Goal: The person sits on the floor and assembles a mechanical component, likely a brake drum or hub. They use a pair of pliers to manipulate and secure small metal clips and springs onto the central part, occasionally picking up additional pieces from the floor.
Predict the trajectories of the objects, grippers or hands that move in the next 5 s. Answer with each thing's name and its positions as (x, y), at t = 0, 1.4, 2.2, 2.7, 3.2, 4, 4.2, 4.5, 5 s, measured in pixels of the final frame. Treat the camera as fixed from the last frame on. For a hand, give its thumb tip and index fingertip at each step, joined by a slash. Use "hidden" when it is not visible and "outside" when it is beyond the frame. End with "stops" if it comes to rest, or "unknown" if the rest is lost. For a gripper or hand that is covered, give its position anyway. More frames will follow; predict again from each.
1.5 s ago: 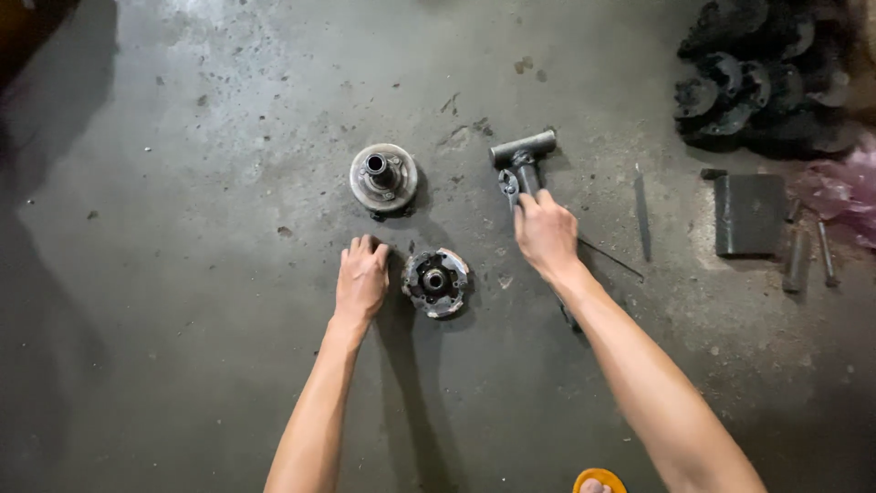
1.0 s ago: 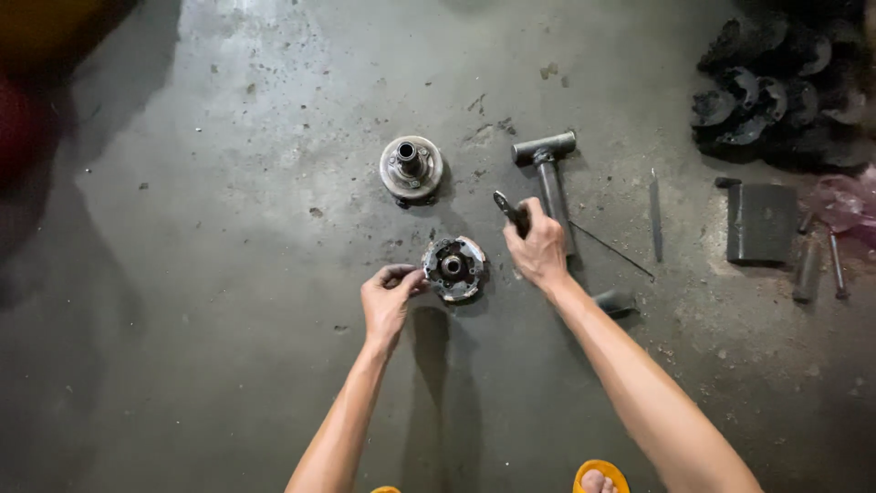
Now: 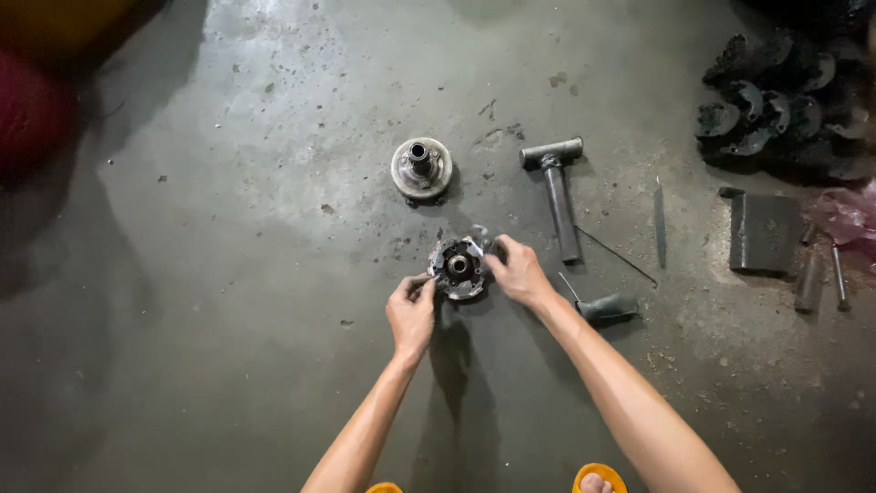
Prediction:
round metal clutch shoe assembly: (458, 267) (469, 256) (464, 252) (469, 242) (469, 242) (466, 241) (465, 243) (467, 244) (475, 239)
metal pliers: (489, 249) (491, 273) (493, 242) (518, 251) (500, 241) (519, 256) (515, 254) (492, 258) (512, 244)
left hand: (432, 284)/(431, 281) (464, 279)/(467, 274) (443, 281)/(426, 263) (414, 205)/(400, 200) (477, 264)/(475, 261) (476, 258)/(472, 257) (478, 258)/(474, 258) (478, 264)/(475, 261) (465, 259)/(445, 239)
right hand: (484, 260)/(491, 256) (494, 280)/(493, 299) (494, 251)/(496, 259) (516, 258)/(508, 269) (479, 253)/(484, 259) (511, 261)/(512, 274) (506, 260)/(507, 276) (496, 266)/(506, 286) (508, 250)/(507, 258)

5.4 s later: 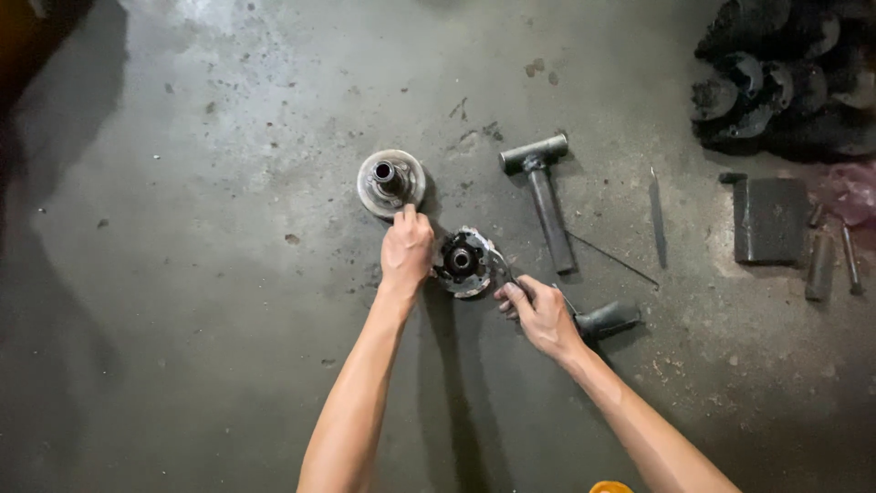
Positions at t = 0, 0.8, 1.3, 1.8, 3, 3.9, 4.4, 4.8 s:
round metal clutch shoe assembly: (464, 262) (464, 262) (460, 269) (464, 261) (468, 307) (475, 311) stops
metal pliers: (505, 275) (499, 299) (491, 259) (517, 276) (529, 266) stops
thin metal hook rod: (613, 259) (613, 259) (613, 259) (613, 259) (583, 263) (468, 321) (465, 325) (461, 327)
left hand: (417, 227)/(417, 227) (486, 325)/(489, 323) (446, 307)/(444, 301) (475, 286)/(471, 285) (474, 350)/(449, 278) (455, 323)/(442, 295) (456, 319)/(444, 309) (457, 320)/(443, 312)
right hand: (509, 283)/(501, 298) (492, 307)/(498, 319) (488, 269)/(492, 272) (513, 281)/(508, 292) (577, 257)/(571, 248) (483, 332)/(485, 333) (480, 334)/(476, 335) (477, 338)/(471, 340)

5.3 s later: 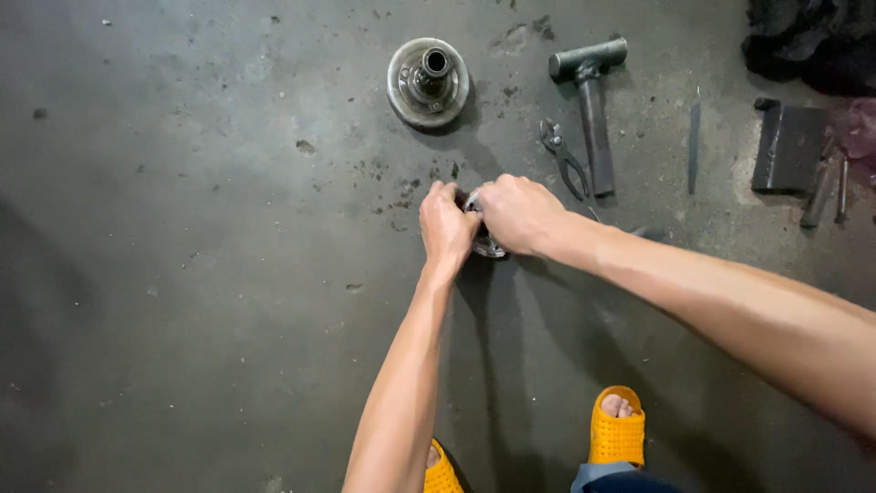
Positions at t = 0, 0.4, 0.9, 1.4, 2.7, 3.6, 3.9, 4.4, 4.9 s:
round metal clutch shoe assembly: (486, 227) (491, 240) (502, 222) (514, 207) (506, 229) (526, 192) (532, 193) (526, 191) (519, 191)
thin metal hook rod: (512, 208) (532, 200) (556, 190) hidden hidden (558, 180) (545, 186) (526, 197) (519, 193)
left hand: (474, 217)/(461, 208) (467, 212)/(464, 211) (486, 270)/(505, 187) (514, 242)/(490, 214) (490, 205)/(476, 204) (542, 234)/(495, 197) (510, 213)/(486, 180) (507, 198)/(491, 182) (504, 196)/(491, 188)
right hand: (494, 214)/(496, 217) (470, 206)/(476, 208) (574, 202)/(577, 201) (536, 200)/(543, 201) (496, 208)/(503, 210) (573, 184)/(573, 189) (548, 184)/(552, 186) (536, 215)/(526, 214) (531, 202)/(522, 212)

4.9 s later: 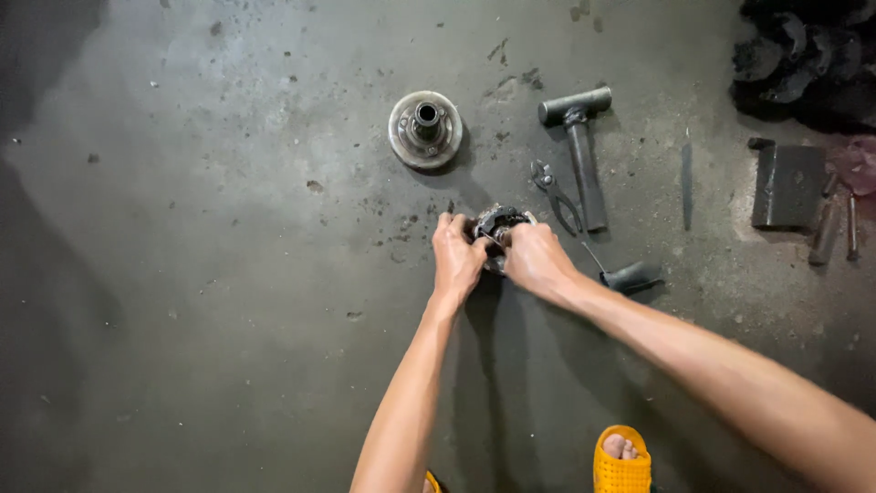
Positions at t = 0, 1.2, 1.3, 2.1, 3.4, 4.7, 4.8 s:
round metal clutch shoe assembly: (501, 238) (507, 236) (511, 236) (490, 215) (488, 216) (482, 203) (484, 205)
metal pliers: (554, 194) (554, 194) (554, 194) (567, 212) (565, 196) (536, 193) (585, 162)
thin metal hook rod: (494, 242) (661, 180) (658, 195) (667, 221) stops
left hand: (487, 242)/(474, 234) (490, 234)/(470, 228) (496, 235)/(475, 230) (516, 246)/(469, 183) (458, 251)/(477, 183) (500, 235)/(464, 179) (500, 237)/(465, 183)
right hand: (511, 249)/(504, 258) (671, 194)/(666, 191) (659, 194)/(660, 184) (565, 215)/(563, 205) (563, 184)/(555, 174) (546, 177)/(542, 194) (591, 163)/(588, 193)

